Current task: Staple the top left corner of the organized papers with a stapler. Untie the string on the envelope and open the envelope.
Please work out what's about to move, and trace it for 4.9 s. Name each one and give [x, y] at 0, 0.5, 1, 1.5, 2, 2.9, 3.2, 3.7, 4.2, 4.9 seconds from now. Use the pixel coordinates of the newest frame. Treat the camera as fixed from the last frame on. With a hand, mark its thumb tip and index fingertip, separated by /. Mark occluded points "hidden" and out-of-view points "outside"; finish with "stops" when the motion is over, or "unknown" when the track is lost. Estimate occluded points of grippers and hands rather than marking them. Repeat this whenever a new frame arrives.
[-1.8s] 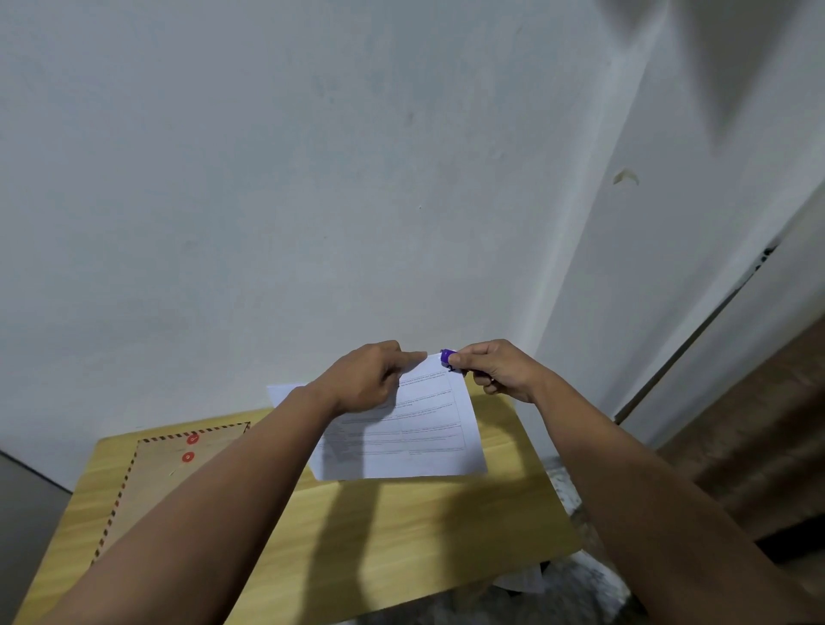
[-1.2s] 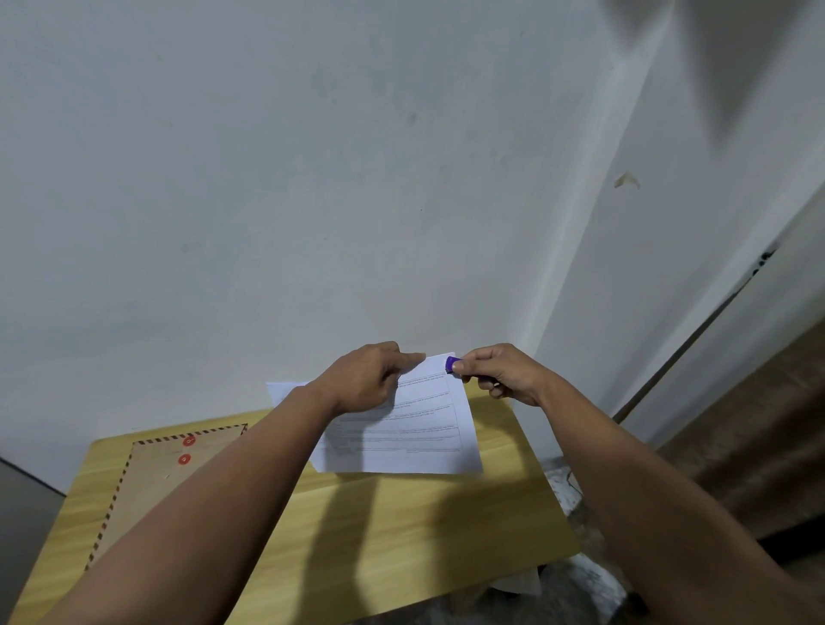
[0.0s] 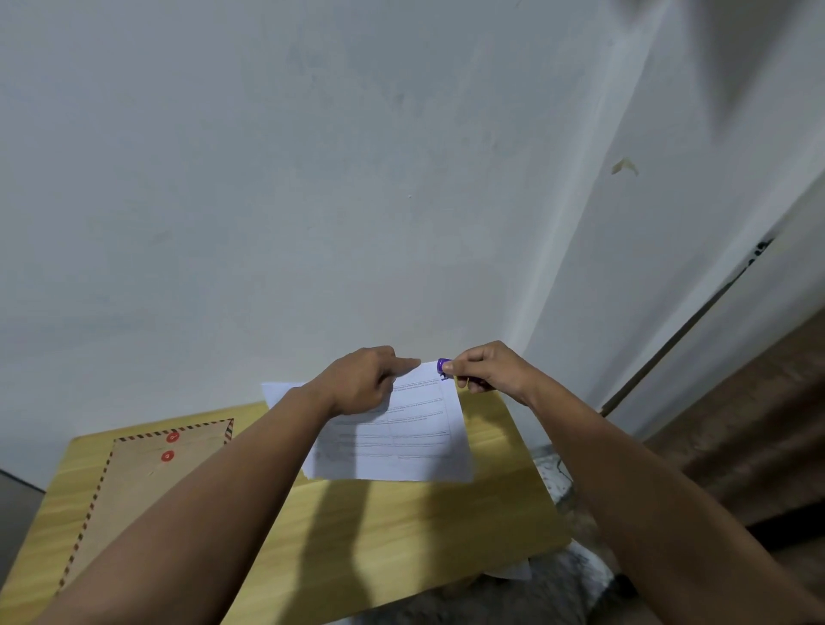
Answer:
white printed papers: [376, 424] [370, 422] [380, 443] [358, 473] [365, 488] [369, 478] stops
purple stapler: [455, 372] [460, 379] [460, 398] [471, 421] [476, 452] [476, 456] [476, 456] hidden hidden hidden
left hand: [387, 374]/[427, 362] [379, 369]/[412, 358] [381, 395]/[412, 386] [374, 426]/[401, 418] [376, 462]/[381, 427] [104, 543]/[104, 494] [105, 527]/[108, 487] [134, 486]/[137, 457] stops
right hand: [445, 365]/[446, 373] [431, 372]/[454, 376] [432, 391]/[445, 400] [452, 420]/[462, 430] [466, 457]/[479, 442] [279, 470]/[290, 447] [183, 474]/[176, 473] [142, 471]/[152, 469] [180, 456]/[184, 458] [179, 425]/[177, 427]

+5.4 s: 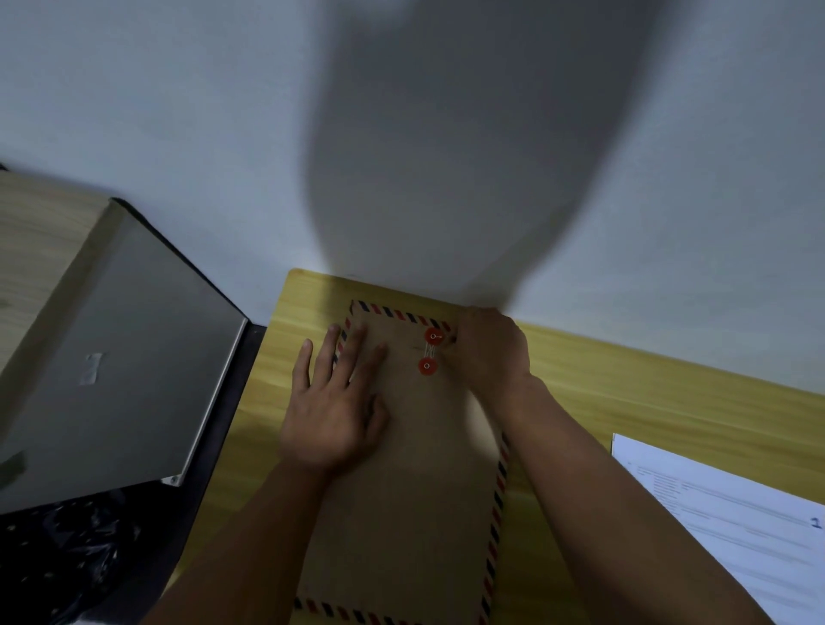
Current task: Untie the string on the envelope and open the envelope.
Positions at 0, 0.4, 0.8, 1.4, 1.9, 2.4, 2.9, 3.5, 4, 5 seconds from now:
right hand: [457, 340]/[461, 352] [402, 350]/[413, 351] [449, 371]/[453, 377] [456, 373]/[453, 376] [463, 318]/[462, 323] [454, 302]/[445, 306] [402, 398]/[402, 412] [535, 346]/[548, 369] [446, 302]/[450, 319] [471, 325]/[465, 331]

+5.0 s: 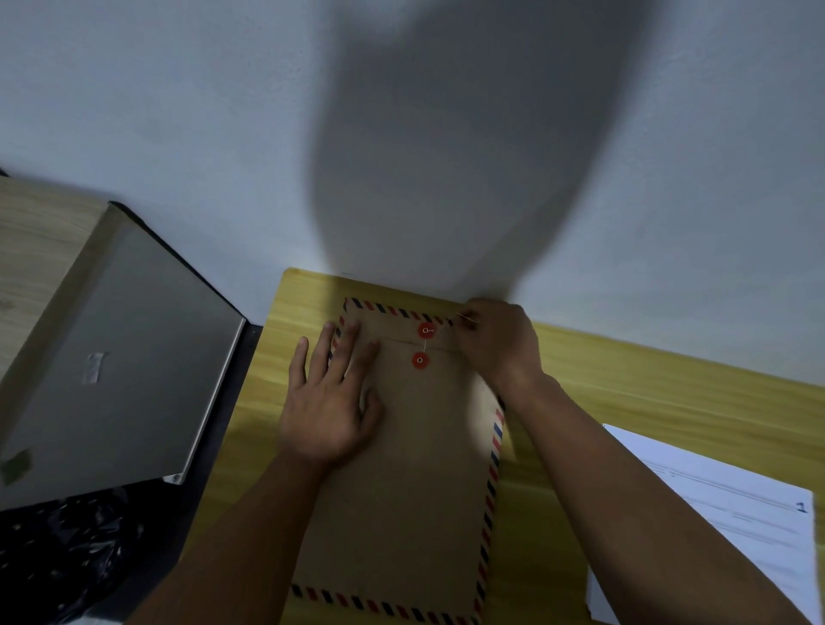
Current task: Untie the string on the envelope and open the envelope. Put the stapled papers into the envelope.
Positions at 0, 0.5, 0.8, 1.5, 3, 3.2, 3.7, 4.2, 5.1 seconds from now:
brown string-tie envelope with striped border: [402, 454] [402, 454] [402, 454] [402, 457] outside outside [445, 574] [538, 562] [634, 551]
left hand: [373, 389]/[369, 341] [374, 390]/[368, 342] [373, 389]/[367, 341] [375, 389]/[368, 342] [408, 578]/[402, 502] [476, 594]/[439, 524] [608, 523]/[538, 433] [636, 565]/[627, 474] [670, 561]/[687, 468]
right hand: [463, 320]/[457, 326] [392, 346]/[394, 352] [454, 379]/[459, 391] [476, 351]/[468, 331] [519, 523]/[544, 574] [560, 569]/outside [658, 561]/[624, 593] [687, 554]/[677, 562] [754, 535]/[747, 474]

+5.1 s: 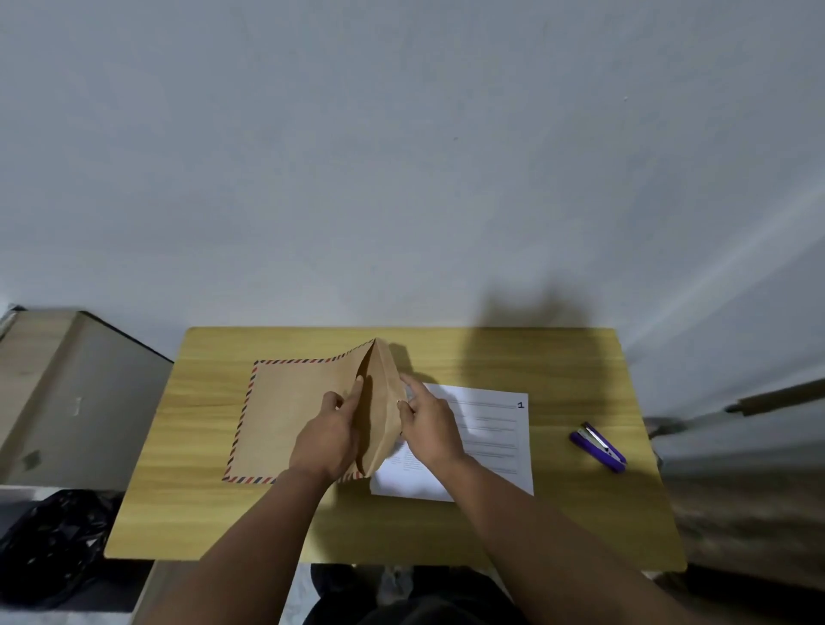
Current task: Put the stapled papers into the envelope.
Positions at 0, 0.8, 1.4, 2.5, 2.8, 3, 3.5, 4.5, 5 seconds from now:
white printed papers: [458, 442] [458, 442] [450, 442] [444, 411] [439, 347] [430, 327] [407, 387] [378, 388] [379, 389]
brown string-tie envelope with striped border: [313, 416] [322, 439] [297, 449] [282, 459] [281, 464] [283, 469] [285, 469] [305, 453] [307, 445]
left hand: [350, 425]/[355, 376] [365, 433]/[362, 385] [346, 443]/[337, 394] [335, 450]/[321, 398] [336, 447]/[320, 396] [343, 450]/[328, 400] [343, 451]/[335, 398] [359, 417]/[352, 380] [368, 407]/[353, 371]
right hand: [400, 404]/[398, 375] [473, 433]/[505, 414] [482, 457]/[544, 428] [499, 406]/[502, 380] [489, 319]/[476, 274] [478, 283]/[447, 237] [448, 331]/[416, 295] [398, 378]/[384, 329] [405, 384]/[390, 356]

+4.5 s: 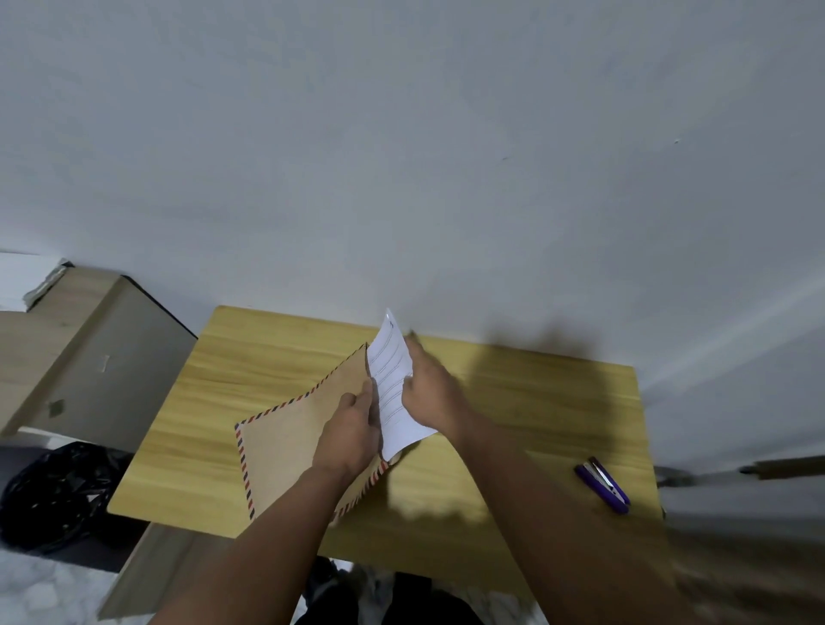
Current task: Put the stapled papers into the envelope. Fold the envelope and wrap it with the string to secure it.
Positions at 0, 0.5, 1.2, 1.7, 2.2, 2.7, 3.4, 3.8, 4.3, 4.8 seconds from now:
white printed papers: [392, 389] [393, 390] [373, 385] [389, 384] hidden hidden hidden hidden hidden hidden
brown string-tie envelope with striped border: [313, 441] [317, 434] [315, 427] [380, 476] [343, 444] stops
left hand: [369, 415]/[367, 377] [380, 406]/[370, 368] [367, 403]/[350, 358] [340, 384]/[333, 339] [327, 355]/[329, 356] [344, 388]/[341, 359] stops
right hand: [414, 381]/[407, 332] [419, 388]/[408, 359] [401, 407]/[392, 393] [410, 379]/[390, 377] [389, 360]/[384, 353] [377, 372]/[376, 363] [363, 370]/[367, 361] [356, 370]/[362, 367] [365, 374]/[365, 369] [352, 374]/[354, 363]

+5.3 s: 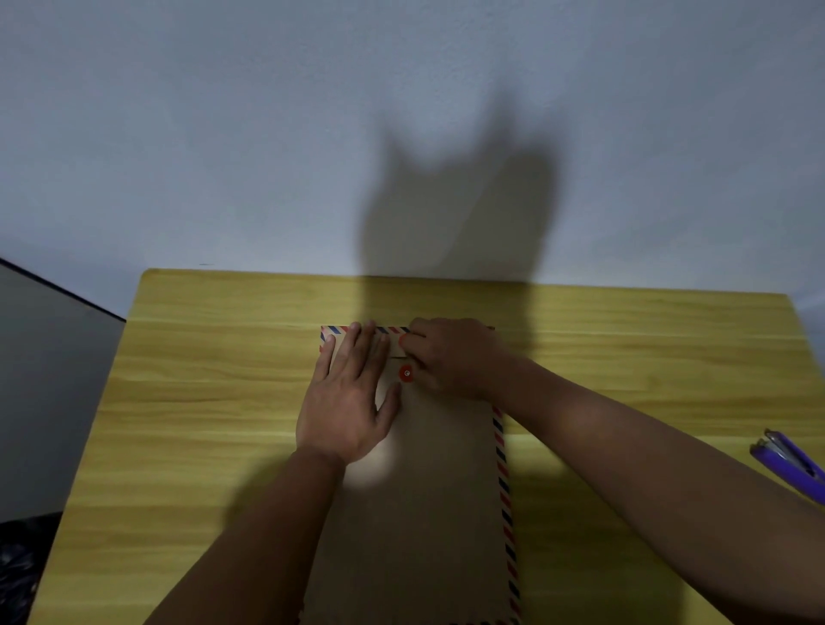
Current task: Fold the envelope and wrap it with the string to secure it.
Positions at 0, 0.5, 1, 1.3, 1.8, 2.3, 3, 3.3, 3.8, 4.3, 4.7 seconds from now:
right hand: [405, 364]/[412, 347] [402, 347]/[413, 343] [447, 342]/[443, 340] [422, 341]/[430, 350] [406, 362]/[420, 349] [447, 327]/[461, 324] [448, 331]/[457, 324] [501, 286]/[500, 292] [495, 279]/[492, 305] [440, 337]/[438, 339] [432, 380]/[440, 380]

